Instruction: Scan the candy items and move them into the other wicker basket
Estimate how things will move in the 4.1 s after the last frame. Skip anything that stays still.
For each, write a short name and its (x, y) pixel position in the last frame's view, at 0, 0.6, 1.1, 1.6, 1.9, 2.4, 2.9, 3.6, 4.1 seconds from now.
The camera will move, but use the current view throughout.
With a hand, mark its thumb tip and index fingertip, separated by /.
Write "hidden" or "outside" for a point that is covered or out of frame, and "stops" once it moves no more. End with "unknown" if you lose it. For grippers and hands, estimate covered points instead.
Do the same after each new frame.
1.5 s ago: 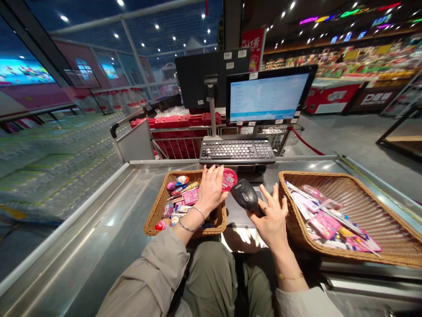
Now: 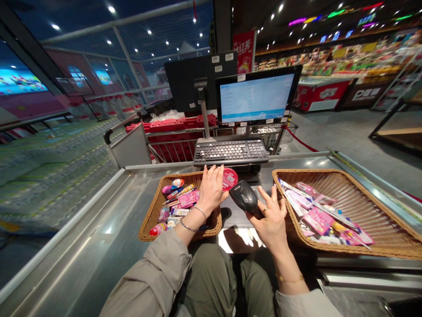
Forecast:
black handheld barcode scanner: (245, 196) (257, 193) (282, 190) (314, 191) (331, 192) (361, 200) (357, 202) (292, 189) (249, 189)
round red candy pack: (229, 179) (235, 178) (249, 177) (263, 176) (274, 178) (300, 182) (318, 195) stops
left hand: (229, 189)/(223, 166) (235, 188)/(232, 163) (251, 188)/(246, 161) (268, 189)/(265, 161) (280, 192)/(278, 162) (309, 196)/(309, 163) (301, 190)/(297, 165) (251, 199)/(241, 175) (208, 204)/(204, 185)
right hand: (249, 210)/(249, 201) (258, 207)/(260, 198) (276, 203)/(282, 197) (303, 202)/(313, 195) (316, 202)/(323, 205) (340, 206)/(357, 209) (338, 207)/(354, 212) (284, 200)/(294, 192) (247, 201)/(252, 196)

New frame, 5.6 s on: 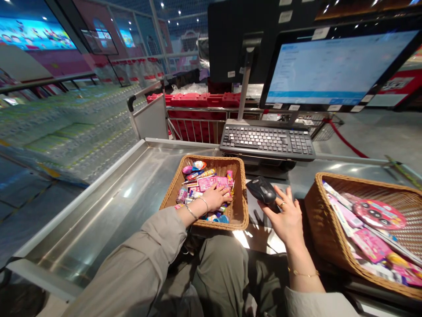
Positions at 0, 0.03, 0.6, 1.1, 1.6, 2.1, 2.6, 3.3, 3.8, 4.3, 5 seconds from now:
black handheld barcode scanner: (262, 191) (262, 191) (263, 191) (266, 191) (267, 193) (266, 192) (277, 189) (285, 189) (289, 190) stops
pink blister pack of white candy tablets: (222, 183) (222, 183) (218, 183) (219, 182) (222, 181) (229, 179) (236, 173) (250, 170) (256, 169) (260, 169) (260, 169)
left hand: (224, 204)/(233, 201) (224, 205)/(232, 201) (221, 198)/(219, 192) (220, 193)/(214, 181) (214, 187)/(217, 177) (217, 185)/(224, 173) (224, 179)/(230, 165) (236, 175)/(244, 162) (241, 174)/(250, 161) (248, 175)/(255, 161) (248, 176)/(255, 161)
right hand: (261, 203)/(264, 198) (261, 203)/(264, 198) (262, 203)/(264, 197) (266, 203)/(267, 197) (266, 204)/(268, 197) (265, 204)/(268, 197) (276, 203)/(278, 195) (284, 206)/(288, 197) (289, 206)/(292, 197) (288, 206)/(294, 197) (288, 206)/(295, 196)

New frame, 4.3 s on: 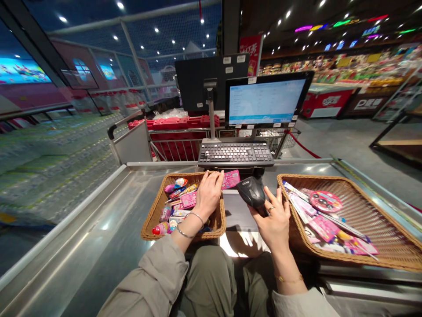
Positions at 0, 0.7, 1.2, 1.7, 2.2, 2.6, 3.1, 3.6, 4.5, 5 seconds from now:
black handheld barcode scanner: (252, 193) (252, 193) (252, 193) (252, 193) (255, 193) (268, 191) (295, 192) (318, 195) (349, 204) (371, 213)
pink blister pack of white candy tablets: (230, 179) (230, 179) (230, 179) (230, 178) (232, 178) (241, 176) (259, 174) (273, 175) (290, 179) (302, 193)
left hand: (219, 185)/(223, 172) (220, 186)/(223, 173) (220, 185)/(224, 172) (220, 186)/(224, 172) (221, 185)/(225, 171) (233, 186)/(236, 168) (254, 184)/(260, 165) (269, 184)/(277, 166) (285, 185)/(294, 170) (315, 187)/(317, 167)
right hand: (251, 205)/(255, 197) (251, 206)/(256, 196) (251, 206)/(256, 197) (253, 206)/(255, 196) (253, 206)/(257, 198) (266, 206)/(270, 199) (288, 204)/(295, 199) (305, 204)/(317, 201) (334, 212)/(342, 213) (350, 217)/(374, 222)

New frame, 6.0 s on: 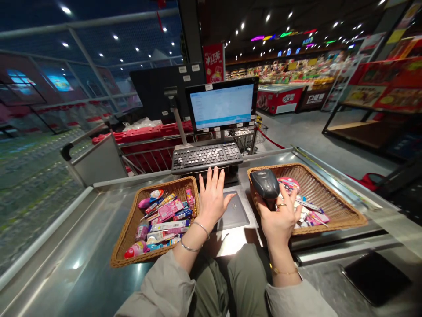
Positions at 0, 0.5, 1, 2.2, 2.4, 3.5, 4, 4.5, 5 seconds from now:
black handheld barcode scanner: (265, 185) (231, 188) (213, 197) (193, 207) (190, 207) (191, 206) (192, 206) stops
left hand: (233, 193)/(223, 171) (208, 200)/(198, 180) (189, 214)/(181, 194) (164, 229)/(165, 210) (165, 225)/(164, 208) (169, 219)/(166, 208) (165, 216)/(166, 208) (161, 209)/(167, 201) (162, 206)/(168, 196)
right hand: (258, 197)/(266, 192) (231, 201)/(235, 194) (215, 208)/(217, 202) (197, 216)/(197, 210) (194, 215)/(195, 209) (194, 214)/(195, 207) (195, 213)/(196, 208) (196, 213)/(197, 207) (198, 214)/(199, 207)

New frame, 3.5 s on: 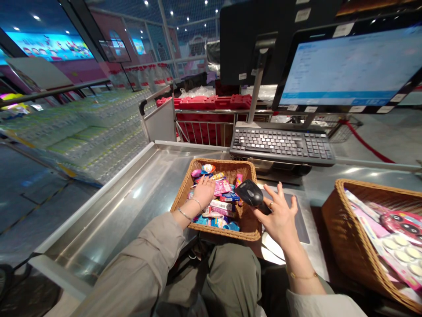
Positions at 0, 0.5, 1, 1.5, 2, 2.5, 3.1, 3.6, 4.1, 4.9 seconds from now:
black handheld barcode scanner: (251, 195) (252, 195) (254, 195) (259, 196) (265, 197) (268, 198) (271, 197) (277, 197) (281, 198) (281, 198)
pink rectangular candy pack: (222, 187) (222, 187) (224, 185) (229, 181) (236, 179) (243, 178) (250, 173) (264, 173) (269, 173) (269, 172)
left hand: (216, 194)/(214, 183) (214, 191)/(215, 183) (214, 184)/(221, 178) (218, 182)/(225, 174) (228, 186)/(232, 171) (235, 186)/(238, 171) (243, 180)/(245, 164) (256, 183)/(258, 163) (258, 183)/(262, 161) (257, 181)/(264, 159)
right hand: (254, 205)/(254, 198) (255, 205)/(255, 199) (258, 206)/(258, 199) (263, 209)/(264, 201) (269, 211)/(269, 203) (273, 212)/(273, 205) (276, 213)/(276, 205) (281, 214)/(283, 207) (286, 215)/(287, 207) (286, 216)/(286, 208)

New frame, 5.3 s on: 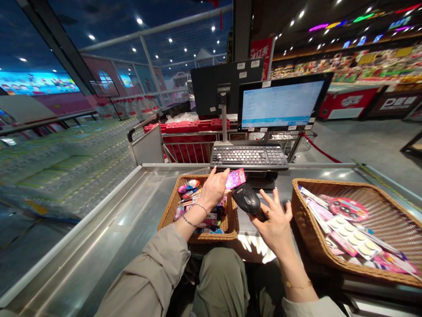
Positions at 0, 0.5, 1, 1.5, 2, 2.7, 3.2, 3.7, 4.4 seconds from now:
black handheld barcode scanner: (247, 199) (246, 200) (248, 199) (263, 197) (280, 196) (344, 202) (408, 222) (384, 215) (304, 199)
pink rectangular candy pack: (235, 179) (235, 178) (236, 178) (244, 176) (256, 176) (292, 180) (335, 196) (342, 218) (354, 256)
left hand: (230, 186)/(231, 169) (230, 185)/(231, 168) (231, 185)/(232, 168) (241, 186)/(243, 167) (257, 187)/(258, 166) (299, 193)/(301, 169) (349, 204)/(353, 174) (305, 199)/(309, 181) (233, 206)/(232, 192)

